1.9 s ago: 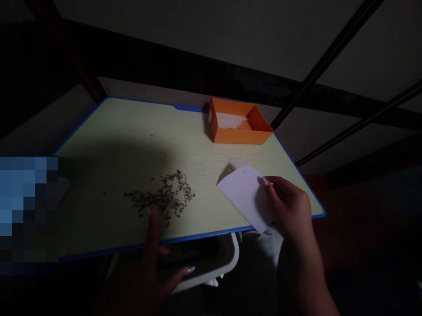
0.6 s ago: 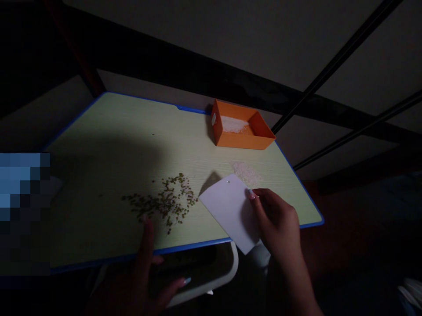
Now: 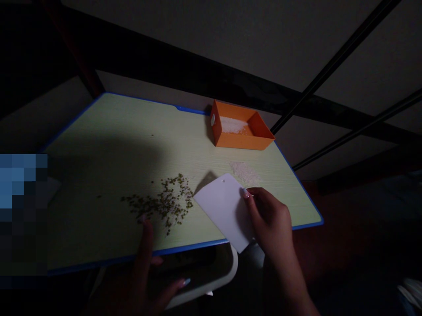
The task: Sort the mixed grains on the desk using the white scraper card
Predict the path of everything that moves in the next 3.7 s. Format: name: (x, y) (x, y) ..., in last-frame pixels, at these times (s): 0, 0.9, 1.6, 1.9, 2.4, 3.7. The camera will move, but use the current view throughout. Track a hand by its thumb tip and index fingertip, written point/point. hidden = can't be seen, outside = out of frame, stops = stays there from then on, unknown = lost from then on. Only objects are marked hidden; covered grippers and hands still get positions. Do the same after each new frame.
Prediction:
white scraper card: (226, 209) (226, 211) (244, 200) (239, 204) (236, 204) (214, 193)
right hand: (245, 195)/(240, 198) (244, 194)/(240, 200) (260, 186)/(258, 193) (256, 188)/(253, 192) (254, 188)/(250, 192) (233, 178)/(230, 183)

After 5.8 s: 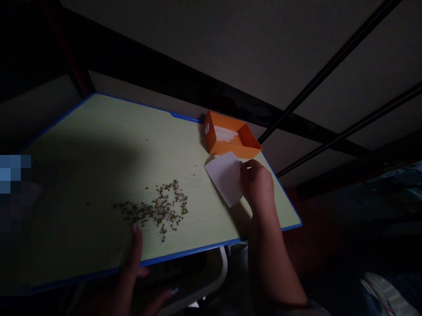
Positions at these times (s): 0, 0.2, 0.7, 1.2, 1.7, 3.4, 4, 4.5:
white scraper card: (226, 177) (216, 167) (218, 166) (210, 172) (216, 181) (216, 190) (250, 170) (250, 185)
right hand: (243, 165)/(239, 169) (232, 154)/(229, 158) (235, 155)/(232, 158) (225, 159)/(223, 161) (235, 169)/(233, 172) (233, 179)/(231, 182) (266, 164)/(261, 169) (268, 186)/(267, 187)

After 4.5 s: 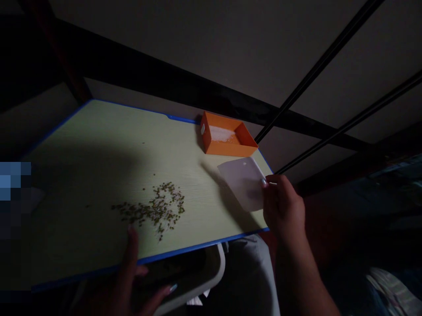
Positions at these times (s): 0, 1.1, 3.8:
white scraper card: (244, 183) (192, 193) (226, 200)
right hand: (262, 183)/(261, 184) (210, 180)/(205, 178) (233, 191)/(229, 187)

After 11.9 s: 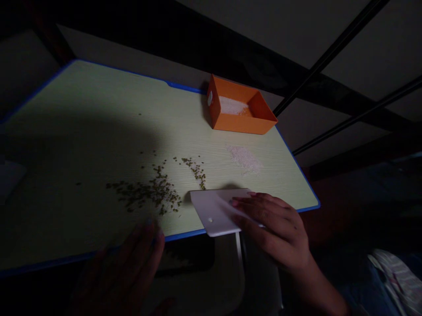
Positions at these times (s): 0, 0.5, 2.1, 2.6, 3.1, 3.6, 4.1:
white scraper card: (221, 211) (228, 214) (236, 211) (232, 198) (228, 207) (224, 208) (242, 205)
right hand: (251, 228)/(235, 226) (259, 229)/(244, 227) (267, 239)/(249, 225) (260, 222)/(242, 212) (252, 226)/(239, 224) (251, 226)/(235, 222) (276, 223)/(272, 216)

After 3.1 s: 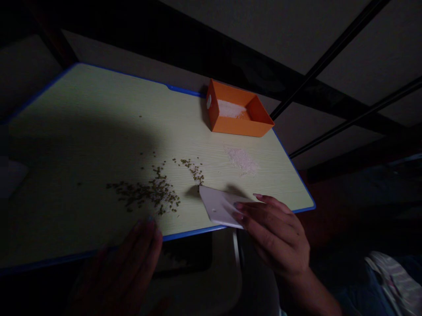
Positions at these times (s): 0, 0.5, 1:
white scraper card: (225, 207) (222, 208) (239, 205)
right hand: (248, 225)/(236, 223) (248, 226)/(232, 221) (271, 223)/(267, 215)

